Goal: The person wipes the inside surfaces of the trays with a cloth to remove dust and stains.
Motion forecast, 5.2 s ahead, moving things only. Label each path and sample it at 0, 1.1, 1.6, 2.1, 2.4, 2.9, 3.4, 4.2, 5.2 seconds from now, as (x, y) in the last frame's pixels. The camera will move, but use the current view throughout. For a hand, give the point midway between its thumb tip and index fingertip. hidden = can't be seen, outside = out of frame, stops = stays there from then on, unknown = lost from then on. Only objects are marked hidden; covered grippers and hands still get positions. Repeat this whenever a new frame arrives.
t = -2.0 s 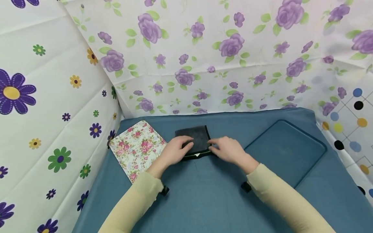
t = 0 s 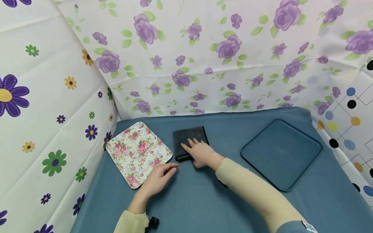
dark gray folded cloth with green lining: (190, 142) (190, 142) (190, 142) (190, 142) (190, 142) (191, 142) (192, 142) (204, 142) (224, 133)
left hand: (177, 165) (176, 166) (176, 168) (175, 167) (168, 163) (146, 160) (141, 160) (136, 161) (116, 162)
right hand: (185, 150) (183, 146) (185, 146) (185, 146) (185, 146) (186, 145) (192, 141) (208, 138) (228, 128)

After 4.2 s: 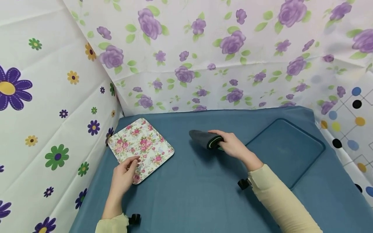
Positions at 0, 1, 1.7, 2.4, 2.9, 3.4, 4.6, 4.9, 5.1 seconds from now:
dark gray folded cloth with green lining: (206, 139) (227, 131) (238, 132) (251, 129) (253, 126) (256, 123) (230, 106) (216, 105) (212, 108)
white tray with pink floral pattern: (140, 150) (140, 151) (140, 152) (142, 152) (160, 146) (188, 142) (205, 143) stops
left hand: (138, 157) (118, 158) (118, 155) (124, 153) (139, 143) (163, 132) (179, 130) stops
right hand: (210, 136) (230, 126) (241, 126) (253, 125) (254, 123) (259, 118) (229, 107) (217, 109) (210, 113)

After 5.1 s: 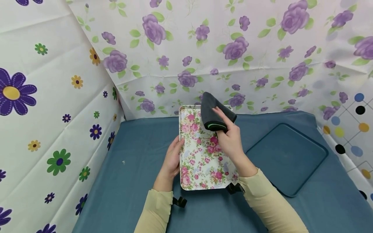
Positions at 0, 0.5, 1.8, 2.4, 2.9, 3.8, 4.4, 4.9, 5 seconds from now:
dark gray folded cloth with green lining: (215, 113) (205, 124) (204, 124) (210, 123) (220, 121) (218, 120) (213, 121) (206, 124) (205, 125)
white tray with pink floral pattern: (209, 147) (208, 146) (211, 143) (210, 144) (209, 143) (208, 142) stops
right hand: (213, 118) (203, 130) (194, 129) (202, 126) (211, 123) (212, 124) (206, 126) unknown

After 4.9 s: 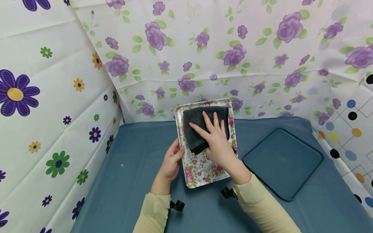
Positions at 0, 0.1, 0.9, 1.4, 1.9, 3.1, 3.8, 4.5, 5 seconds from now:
dark gray folded cloth with green lining: (205, 127) (204, 128) (198, 131) (197, 130) (204, 128) (211, 131) (203, 135) (198, 139) (196, 139)

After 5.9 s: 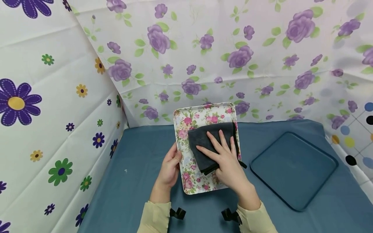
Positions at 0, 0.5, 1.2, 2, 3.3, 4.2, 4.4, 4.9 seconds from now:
dark gray folded cloth with green lining: (212, 146) (217, 144) (209, 148) (203, 151) (208, 150) (199, 156) (200, 155) (210, 152)
right hand: (209, 153) (213, 152) (205, 156) (198, 162) (204, 158) (195, 165) (198, 165) (207, 159)

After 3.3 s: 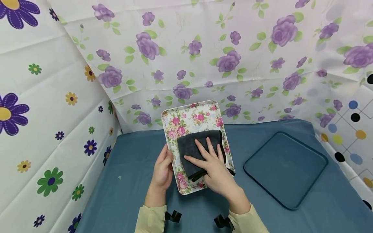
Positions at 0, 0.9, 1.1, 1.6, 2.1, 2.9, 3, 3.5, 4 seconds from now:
dark gray folded cloth with green lining: (200, 153) (192, 159) (193, 158) (202, 155) (207, 152) (193, 161) (193, 161) (192, 162) (203, 158)
right hand: (196, 161) (188, 168) (191, 168) (200, 162) (203, 159) (188, 170) (188, 171) (190, 171) (200, 165)

